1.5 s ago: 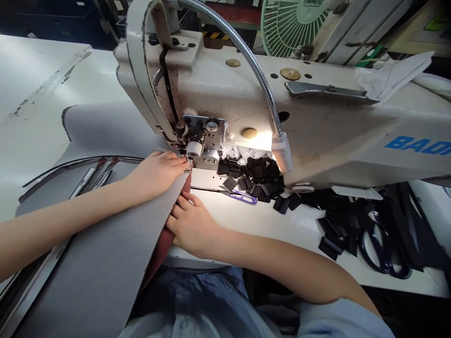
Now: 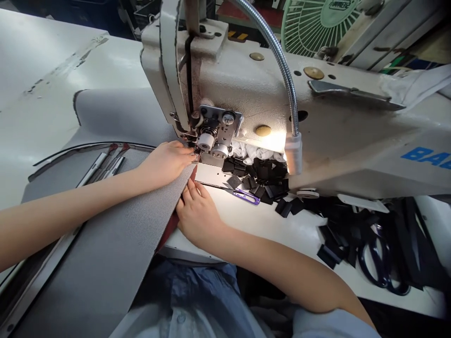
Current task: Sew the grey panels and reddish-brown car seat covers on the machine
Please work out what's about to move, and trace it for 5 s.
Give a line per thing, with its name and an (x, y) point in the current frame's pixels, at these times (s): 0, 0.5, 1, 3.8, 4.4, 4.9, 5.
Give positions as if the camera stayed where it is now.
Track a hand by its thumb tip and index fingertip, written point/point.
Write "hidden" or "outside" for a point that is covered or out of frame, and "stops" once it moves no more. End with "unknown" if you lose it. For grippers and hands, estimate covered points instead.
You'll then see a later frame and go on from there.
grey fabric panel with white strips: (95, 230) (90, 232) (109, 251) (70, 189) (82, 211) (93, 230) (89, 228)
reddish-brown seat cover with grey backing: (169, 230) (168, 230) (182, 255) outside hidden hidden hidden
right hand: (176, 212)/(178, 198) (171, 216)/(175, 202) (171, 223)/(171, 223) (168, 191)/(172, 188) unknown

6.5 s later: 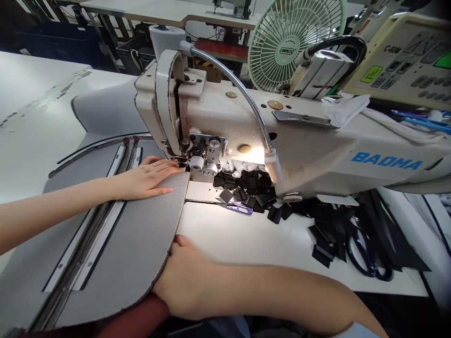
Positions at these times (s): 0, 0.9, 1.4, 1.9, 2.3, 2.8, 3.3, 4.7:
grey fabric panel with white strips: (99, 216) (116, 179) (119, 174) (124, 160) (124, 152) (127, 142) stops
reddish-brown seat cover with grey backing: (137, 319) (134, 267) (118, 291) (136, 265) (138, 249) (133, 242) (123, 255) (224, 268)
right hand: (162, 289)/(160, 288) (177, 234)/(174, 235) (164, 242)/(164, 244) (179, 217)/(179, 220) (184, 203)/(183, 201) (189, 191)/(183, 185) (184, 185)/(182, 185) (185, 180)/(182, 181)

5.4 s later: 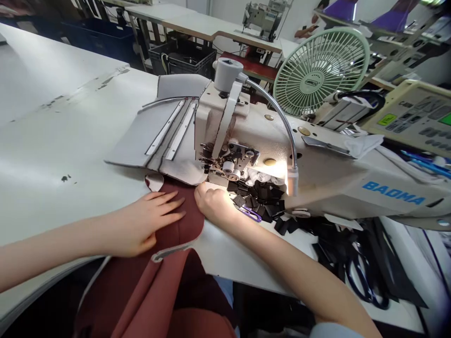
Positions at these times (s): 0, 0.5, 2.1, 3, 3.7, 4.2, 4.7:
grey fabric panel with white strips: (166, 136) (166, 135) (168, 135) (149, 124) (141, 135) (135, 143) (152, 141)
reddish-brown seat cover with grey backing: (155, 277) (166, 267) (167, 269) (151, 262) (139, 270) (128, 285) (145, 284)
left hand: (161, 222)/(184, 215) (200, 172)/(198, 172) (194, 174)/(200, 172) (189, 174)/(195, 172) (194, 183)/(195, 184) (201, 179)/(198, 182) (154, 199)/(160, 197)
right hand: (202, 193)/(198, 191) (206, 199)/(198, 186) (202, 197)/(197, 185) (195, 205)/(189, 185) (187, 216)/(187, 193) (189, 205)/(188, 196) (183, 252)/(165, 220)

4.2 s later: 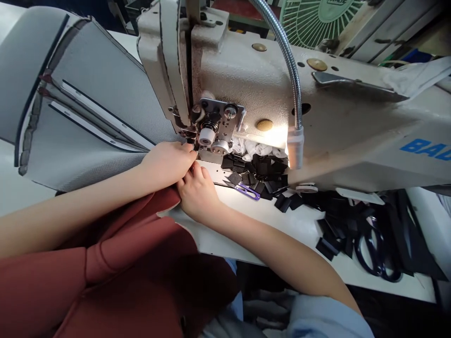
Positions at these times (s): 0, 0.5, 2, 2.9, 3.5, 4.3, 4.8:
grey fabric panel with white strips: (95, 117) (106, 109) (86, 114) (86, 111) (86, 113) (86, 111) (87, 102)
reddish-brown seat cover with grey backing: (116, 268) (123, 270) (141, 242) (141, 243) (142, 244) (137, 237) (149, 227)
left hand: (189, 156)/(188, 161) (126, 181)/(137, 179) (180, 172)/(196, 154) (180, 169)/(192, 159) (178, 170)/(194, 160) (183, 165)/(193, 159) (186, 159)/(190, 159)
right hand: (180, 186)/(179, 176) (168, 235)/(144, 204) (179, 217)/(165, 206) (179, 217)/(165, 205) (179, 216)/(166, 204) (181, 206)/(168, 190) (184, 197)/(173, 184)

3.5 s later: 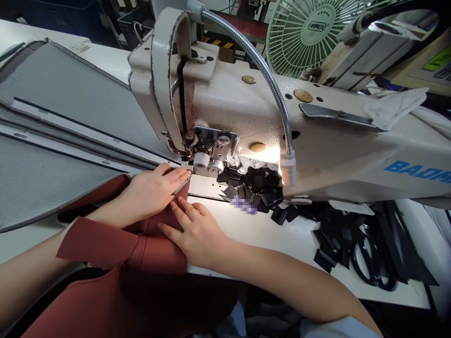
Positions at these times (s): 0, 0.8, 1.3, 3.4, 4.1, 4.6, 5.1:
grey fabric panel with white strips: (74, 136) (74, 134) (75, 124) hidden hidden (78, 118) (127, 130)
reddish-brown seat cover with grey backing: (134, 272) (128, 265) (142, 251) (182, 236) (207, 263) (246, 281) (203, 309)
left hand: (172, 187)/(188, 175) (177, 182)/(188, 174) (180, 175)/(184, 174) unknown
right hand: (173, 237)/(160, 224) (175, 225)/(162, 209) (178, 215)/(167, 202) (182, 190)/(180, 183) unknown

